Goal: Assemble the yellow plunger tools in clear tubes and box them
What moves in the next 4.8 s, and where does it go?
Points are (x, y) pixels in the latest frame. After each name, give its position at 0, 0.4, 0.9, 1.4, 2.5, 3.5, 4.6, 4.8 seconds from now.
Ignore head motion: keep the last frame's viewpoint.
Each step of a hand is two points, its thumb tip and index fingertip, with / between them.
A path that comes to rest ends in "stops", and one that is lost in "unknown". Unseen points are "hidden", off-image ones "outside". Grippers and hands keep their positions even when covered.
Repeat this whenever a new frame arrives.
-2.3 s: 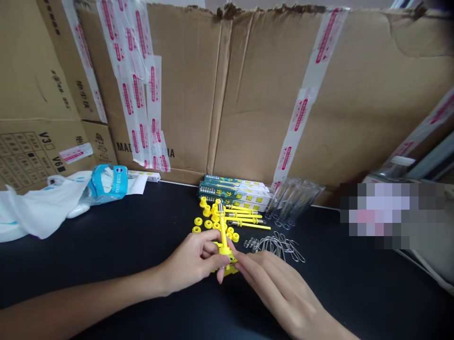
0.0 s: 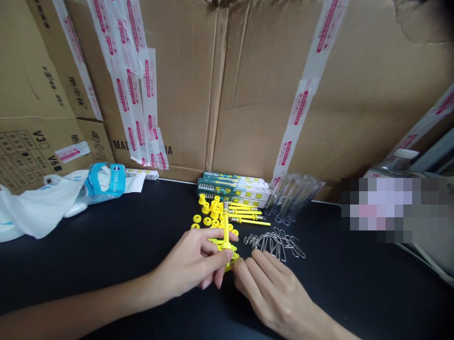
yellow plunger rod with cap and metal tip: (226, 231) (228, 230) (228, 232) (227, 234) (231, 237) (230, 238) (224, 242) (224, 243)
left hand: (241, 250)/(239, 239) (240, 251)/(237, 242) (241, 253)/(240, 248) (240, 254)/(241, 257) (242, 254)/(243, 257) (243, 252)/(241, 257) (242, 252)/(229, 261) (243, 255)/(228, 261)
right hand: (238, 273)/(236, 271) (239, 273)/(237, 273) (239, 271)/(237, 275) (239, 272)/(239, 276) (241, 272)/(244, 284) (241, 267)/(244, 283) (242, 278)/(237, 287) (243, 280)/(234, 286)

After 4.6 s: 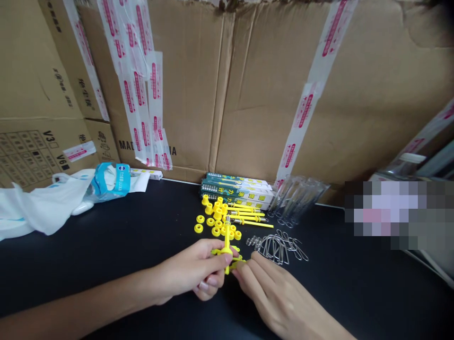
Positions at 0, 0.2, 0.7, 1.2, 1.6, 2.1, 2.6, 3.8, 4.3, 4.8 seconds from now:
yellow plunger rod with cap and metal tip: (228, 243) (228, 243) (230, 247) (230, 245) (231, 237) (224, 229) (216, 225) (230, 245) (238, 251) (243, 260)
metal wire hook: hidden hidden hidden (236, 269) (227, 266) hidden hidden (232, 281) (231, 287) (222, 260)
left hand: (246, 253)/(233, 262) (248, 256)/(232, 261) (249, 261)/(234, 267) (252, 260)/(234, 268) (246, 250)/(239, 261) (242, 244)/(240, 247) (232, 237)/(233, 236) (235, 267)/(234, 270) (239, 274)/(233, 284) (228, 234)/(227, 241)
right hand: (245, 279)/(240, 288) (246, 280)/(238, 286) (246, 287)/(239, 274) (243, 283)/(242, 284) (249, 270)/(240, 270) (254, 258)/(250, 256) (257, 263)/(251, 253) (247, 259)/(246, 247) (255, 250)/(242, 239) (262, 260)/(237, 252)

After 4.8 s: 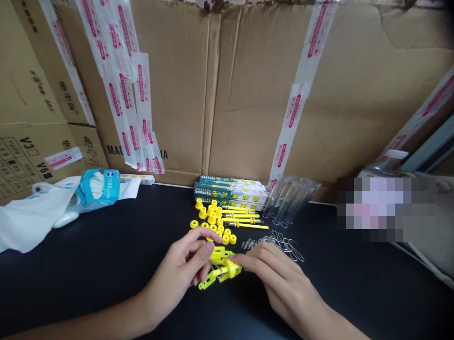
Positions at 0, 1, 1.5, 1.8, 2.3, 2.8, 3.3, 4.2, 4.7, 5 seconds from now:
yellow plunger rod with cap and metal tip: (238, 267) (250, 259) (248, 253) (247, 254) (247, 254) (243, 268) (242, 256) (233, 259) (240, 240) (242, 239)
metal wire hook: (216, 270) (218, 261) (221, 247) (219, 252) (218, 251) hidden hidden hidden hidden hidden
left hand: (220, 241)/(221, 248) (223, 270)/(223, 269) (219, 251)/(223, 254) (212, 257)/(222, 253) (218, 258)/(215, 259) (226, 259)/(223, 238) (219, 249)/(222, 252) (217, 260)/(221, 256) (210, 236)/(217, 233) (218, 258)/(217, 233)
right hand: (257, 266)/(231, 260) (251, 262)/(241, 259) (254, 256)/(246, 263) (255, 257)/(246, 260) (256, 258)/(249, 266) (253, 270)/(246, 284) (251, 264)/(243, 247) (244, 263)/(241, 257) (258, 241)/(255, 234) (259, 241)/(256, 233)

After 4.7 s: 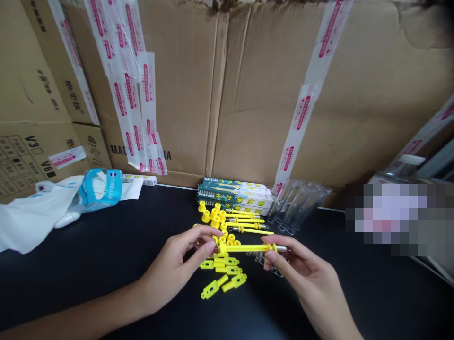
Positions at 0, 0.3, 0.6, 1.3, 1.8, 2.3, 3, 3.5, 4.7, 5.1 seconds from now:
yellow plunger rod with cap and metal tip: (247, 248) (248, 247) (244, 257) (230, 261) (211, 257) (216, 255) (209, 255) (207, 252) (191, 249) (191, 247)
flat yellow slotted piece with stem: (214, 287) (214, 287) (214, 287) (214, 287) (214, 287) (214, 287) (213, 295) (236, 253) (238, 258) (239, 256)
left hand: (215, 243)/(222, 239) (222, 265)/(222, 239) (231, 290)/(219, 252) (206, 248)/(206, 259) (191, 243)/(194, 251) (233, 264)/(229, 256) (222, 257)/(225, 254) (222, 254)/(224, 248) (213, 256)/(218, 260) (216, 251)/(216, 262)
right hand: (266, 250)/(263, 242) (267, 250)/(264, 240) (261, 260)/(259, 253) (253, 266)/(247, 257) (241, 268)/(238, 263) (235, 262)/(230, 252) (225, 294)/(214, 288) (244, 263)/(235, 256) (240, 253)/(232, 256) (242, 251)/(233, 252)

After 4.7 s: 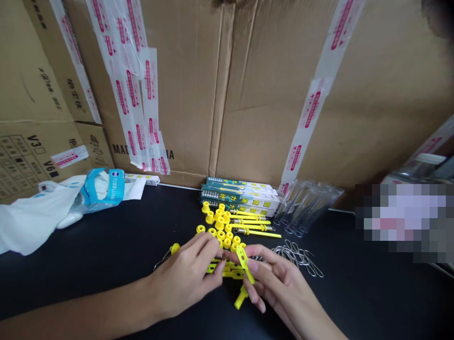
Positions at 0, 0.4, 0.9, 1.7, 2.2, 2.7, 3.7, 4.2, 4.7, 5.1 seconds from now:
metal wire hook: (161, 261) (162, 255) (164, 247) (167, 242) (169, 239) (170, 240) (170, 239) hidden hidden hidden
flat yellow slotted piece with stem: (245, 263) (246, 261) (243, 269) (234, 264) (230, 265) (227, 266) (225, 265) (230, 257) (238, 264) (237, 263)
left hand: (218, 259)/(223, 264) (221, 255)/(221, 266) (213, 256)/(217, 265) (210, 255)/(215, 267) (209, 255)/(213, 269) (209, 256)/(211, 270) (207, 258)/(213, 270) (216, 253)/(217, 262) (224, 259)/(226, 259) (225, 257)/(226, 259)
right hand: (247, 258)/(238, 260) (249, 256)/(239, 256) (246, 265)/(236, 265) (238, 269)/(226, 259) (238, 273)/(225, 262) (239, 276)/(223, 266) (230, 270)/(217, 276) (234, 260)/(222, 264) (243, 255)/(232, 258) (257, 273)/(235, 257)

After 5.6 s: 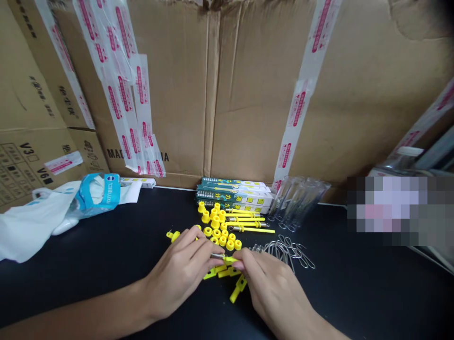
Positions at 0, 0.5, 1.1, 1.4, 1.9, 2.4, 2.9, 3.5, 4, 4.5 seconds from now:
yellow plunger rod with cap and metal tip: (194, 246) (194, 249) (192, 249) (192, 248) (204, 253) (188, 253) (183, 256) (183, 254) (184, 258) (185, 258)
flat yellow slotted piece with stem: (231, 260) (232, 259) (235, 255) (235, 255) (236, 249) (228, 259) (224, 255) (224, 254) (227, 259) (228, 261)
small metal fitting: hidden hidden hidden hidden hidden hidden (250, 253) (243, 245) (244, 257) hidden
left hand: (220, 256)/(224, 256) (222, 257)/(223, 255) (223, 259)/(225, 253) (224, 259)/(225, 252) (225, 260)/(222, 250) (219, 256)/(218, 261) (224, 261)/(222, 255) (225, 260)/(222, 257) (225, 263)/(225, 260) (226, 267)/(225, 261)
right hand: (242, 260)/(238, 278) (238, 255)/(230, 261) (234, 259)/(229, 257) (234, 261)/(228, 255) (237, 254)/(228, 247) (233, 264)/(232, 257) (254, 252)/(249, 244) (247, 247)/(245, 247) (238, 260)/(234, 257) (261, 242)/(260, 220)

